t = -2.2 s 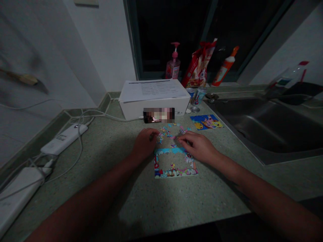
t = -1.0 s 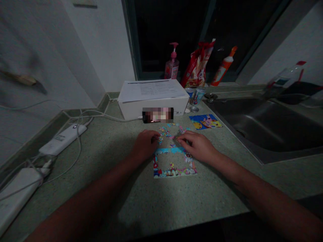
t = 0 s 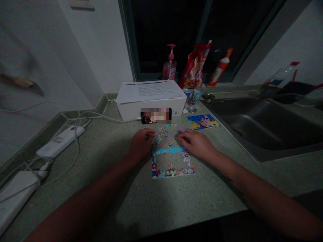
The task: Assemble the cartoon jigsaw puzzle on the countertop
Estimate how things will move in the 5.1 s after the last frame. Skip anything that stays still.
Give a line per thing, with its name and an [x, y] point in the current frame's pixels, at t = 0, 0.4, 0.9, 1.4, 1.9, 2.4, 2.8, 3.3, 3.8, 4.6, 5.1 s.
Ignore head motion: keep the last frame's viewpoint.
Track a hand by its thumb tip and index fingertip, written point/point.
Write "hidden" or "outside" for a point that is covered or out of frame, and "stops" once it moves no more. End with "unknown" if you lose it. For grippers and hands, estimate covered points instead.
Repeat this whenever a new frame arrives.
small pink and white puzzle piece: hidden hidden hidden hidden hidden hidden hidden hidden [156, 137] [165, 138] [166, 139]
left hand: [148, 138]/[154, 134] [148, 138]/[154, 134] [148, 137]/[154, 134] [149, 137]/[154, 135] [154, 140]/[161, 134] [156, 140]/[161, 137] [153, 137]/[157, 134] [155, 136]/[157, 136] [154, 138]/[156, 138] [160, 140]/[164, 135] [161, 141]/[165, 137]
right hand: [180, 139]/[177, 140] [181, 137]/[177, 138] [180, 138]/[176, 137] [180, 138]/[175, 137] [180, 137]/[176, 136] [180, 138]/[176, 136] [179, 138]/[176, 136] [179, 138]/[175, 136] [178, 139]/[173, 138] [172, 145]/[166, 142] [170, 144]/[165, 141]

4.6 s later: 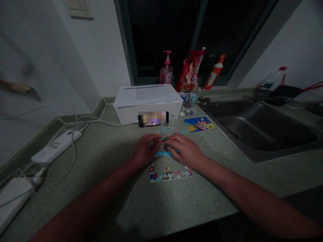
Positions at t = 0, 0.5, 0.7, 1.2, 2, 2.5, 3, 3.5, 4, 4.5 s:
small pink and white puzzle piece: [163, 141] [163, 142] [163, 141] [162, 141] [163, 143] [163, 146] [176, 154] [174, 156] stops
right hand: [169, 147]/[163, 145] [167, 147]/[162, 144] [166, 148]/[161, 145] [165, 148]/[161, 144] [164, 148]/[163, 145] [166, 149]/[163, 145] [181, 156]/[176, 153] [178, 159]/[175, 156] stops

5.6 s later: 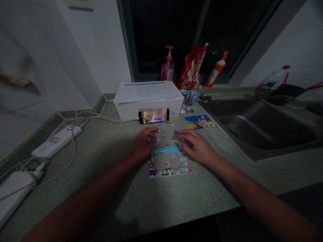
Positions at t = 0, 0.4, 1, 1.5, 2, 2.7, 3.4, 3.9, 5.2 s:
right hand: [181, 143]/[176, 140] [185, 130]/[181, 128] [186, 127]/[181, 126] [183, 131]/[180, 130] [183, 132]/[179, 130] [183, 132]/[179, 131] [182, 134]/[179, 135] [181, 131]/[178, 129] [171, 140]/[166, 138]

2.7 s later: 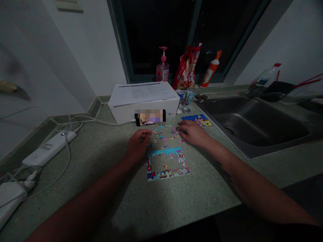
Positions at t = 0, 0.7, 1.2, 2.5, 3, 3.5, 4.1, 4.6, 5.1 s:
right hand: [181, 132]/[177, 131] [180, 134]/[177, 136] [178, 131]/[175, 129] [168, 141]/[163, 139] [169, 140]/[161, 139] [168, 146]/[165, 147] stops

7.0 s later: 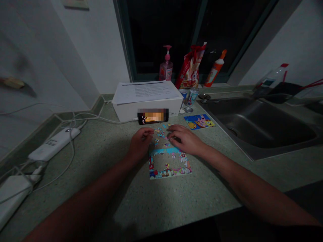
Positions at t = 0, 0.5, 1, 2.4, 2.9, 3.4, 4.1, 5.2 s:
left hand: [151, 134]/[153, 132] [144, 131]/[145, 127] [146, 141]/[151, 138] [151, 144]/[154, 143] [151, 144]/[154, 144] [152, 143]/[154, 144] [151, 141]/[155, 138] [148, 143]/[154, 143]
right hand: [171, 139]/[168, 140] [174, 136]/[171, 135] stops

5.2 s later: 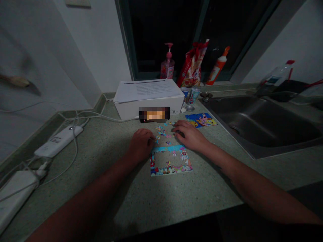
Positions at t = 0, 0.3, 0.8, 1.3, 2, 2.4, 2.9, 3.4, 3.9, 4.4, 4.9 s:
small multicolored puzzle piece: hidden hidden hidden hidden hidden [154, 129] [154, 129] [154, 129] [154, 132] [158, 135] [161, 139]
left hand: [149, 140]/[155, 141] [150, 140]/[155, 140] [153, 139]/[156, 139] [152, 138]/[156, 135] [150, 137]/[154, 134] [147, 137]/[151, 132] [147, 136]/[151, 132] [147, 137]/[151, 132] [149, 137]/[153, 134] [152, 137]/[156, 133] [156, 140]/[159, 137]
right hand: [176, 134]/[172, 132] [170, 137]/[167, 137] [168, 137]/[166, 134] [165, 133]/[162, 130] [161, 132]/[157, 130] [156, 133]/[154, 133] [156, 133]/[155, 133] [156, 133]/[155, 132] [157, 134]/[156, 135] [162, 136]/[158, 136] [163, 142]/[161, 139]

